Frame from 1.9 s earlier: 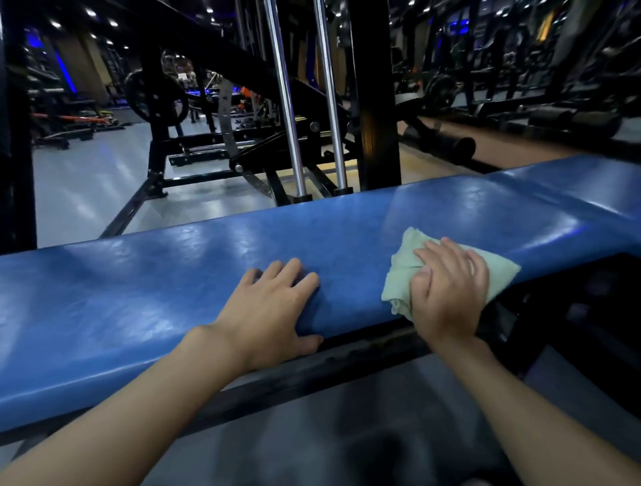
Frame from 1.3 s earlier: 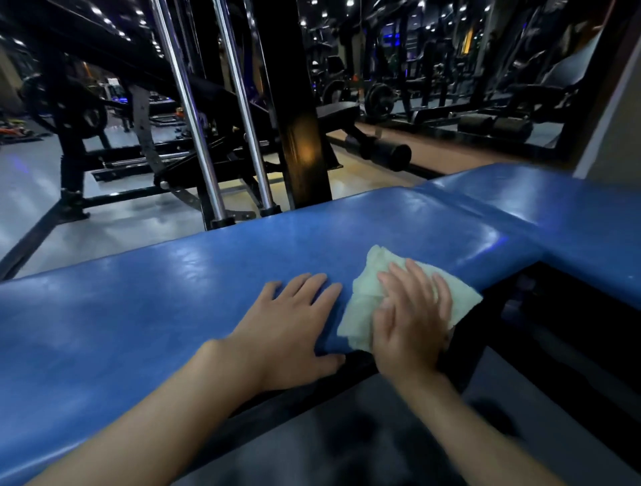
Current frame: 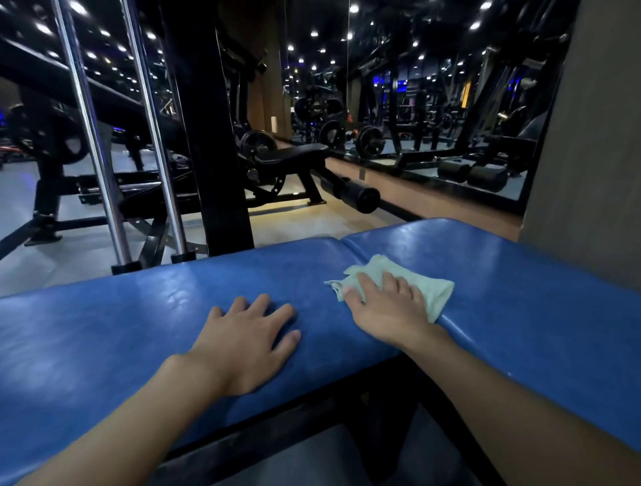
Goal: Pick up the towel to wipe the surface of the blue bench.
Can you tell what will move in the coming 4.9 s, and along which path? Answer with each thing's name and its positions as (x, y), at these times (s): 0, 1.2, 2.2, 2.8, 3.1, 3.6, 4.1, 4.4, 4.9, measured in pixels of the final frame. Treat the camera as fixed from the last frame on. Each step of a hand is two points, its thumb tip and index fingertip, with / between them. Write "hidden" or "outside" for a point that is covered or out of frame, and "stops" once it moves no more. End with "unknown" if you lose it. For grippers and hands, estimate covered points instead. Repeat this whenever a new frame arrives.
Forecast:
light green towel: (396, 288) (343, 240) (274, 245) (228, 255) (193, 269) (202, 269) (176, 275) (136, 283) (114, 286)
left hand: (300, 332)/(293, 316) (269, 261)/(264, 253) (205, 270)/(205, 261) (142, 273)/(161, 262) (151, 245)/(161, 239) (221, 262)/(219, 253) (205, 262)/(202, 255) (167, 270)/(171, 258) (149, 273)/(153, 261)
right hand: (348, 288)/(359, 272) (315, 241)/(320, 233) (247, 247)/(253, 244) (190, 258)/(206, 256) (193, 251)/(195, 256) (241, 257)/(245, 247) (216, 262)/(225, 257) (185, 275)/(192, 262) (190, 274)/(194, 261)

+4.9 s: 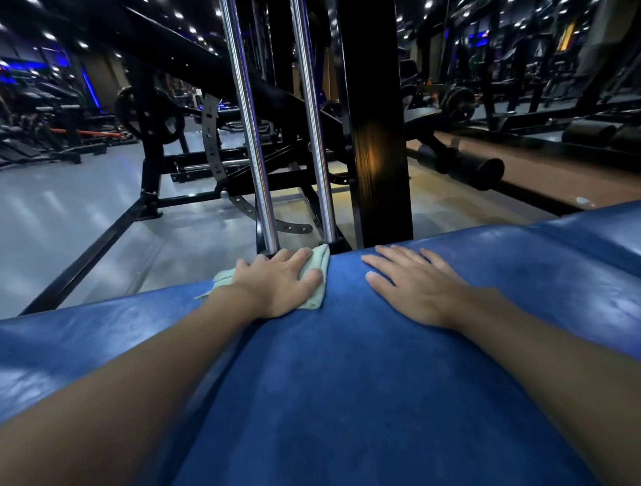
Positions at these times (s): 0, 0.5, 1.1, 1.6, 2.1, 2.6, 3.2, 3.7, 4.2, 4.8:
light green towel: (275, 280) (268, 283) (196, 295) (148, 307) (85, 323) (36, 334) outside outside outside outside
left hand: (316, 266)/(309, 249) (307, 269)/(302, 255) (229, 283)/(237, 264) (178, 290)/(189, 282) (120, 300)/(140, 280) (73, 308)/(97, 288) outside/(19, 300) outside outside outside
right hand: (370, 270)/(362, 252) (358, 266)/(356, 255) (272, 295)/(273, 274) (193, 309)/(207, 282) (121, 326)/(146, 294) (62, 344)/(88, 308) outside outside outside outside

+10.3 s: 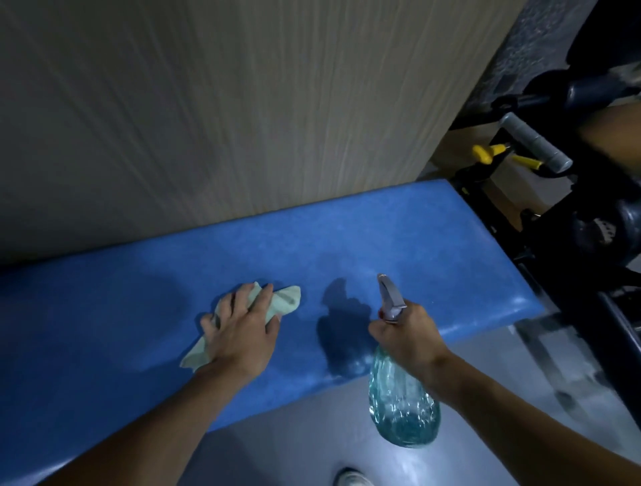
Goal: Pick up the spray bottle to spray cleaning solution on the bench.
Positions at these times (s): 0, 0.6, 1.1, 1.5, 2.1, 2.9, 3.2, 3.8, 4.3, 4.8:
light green towel: (245, 321) (123, 375) (7, 439) outside outside outside outside hidden hidden hidden
translucent green spray bottle: (402, 381) (279, 426) (146, 466) outside outside outside outside hidden hidden hidden
left hand: (276, 310)/(269, 280) (152, 358)/(147, 329) (45, 411)/(34, 380) outside outside outside outside unknown
right hand: (377, 323)/(376, 318) (265, 363)/(256, 348) (140, 397)/(125, 370) (44, 431)/(15, 436) outside outside outside unknown

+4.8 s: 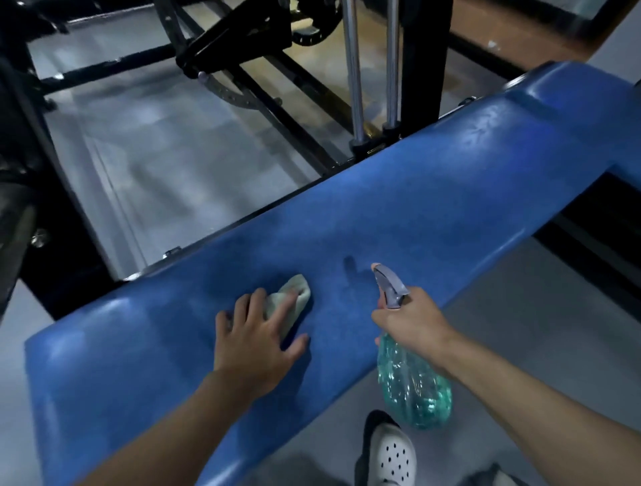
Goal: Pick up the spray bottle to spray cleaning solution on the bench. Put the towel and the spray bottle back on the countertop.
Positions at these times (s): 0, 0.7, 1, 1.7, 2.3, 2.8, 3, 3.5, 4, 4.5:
light green towel: (280, 309) (141, 423) (99, 471) (352, 303) hidden hidden hidden hidden hidden hidden
translucent green spray bottle: (411, 365) outside outside (573, 482) hidden hidden hidden hidden hidden hidden
left hand: (305, 336)/(292, 298) (155, 456)/(162, 415) outside/(122, 456) (368, 352)/(361, 283) unknown
right hand: (378, 318)/(383, 318) (237, 443)/(247, 430) (171, 480)/(173, 478) (507, 368)/(496, 346) unknown

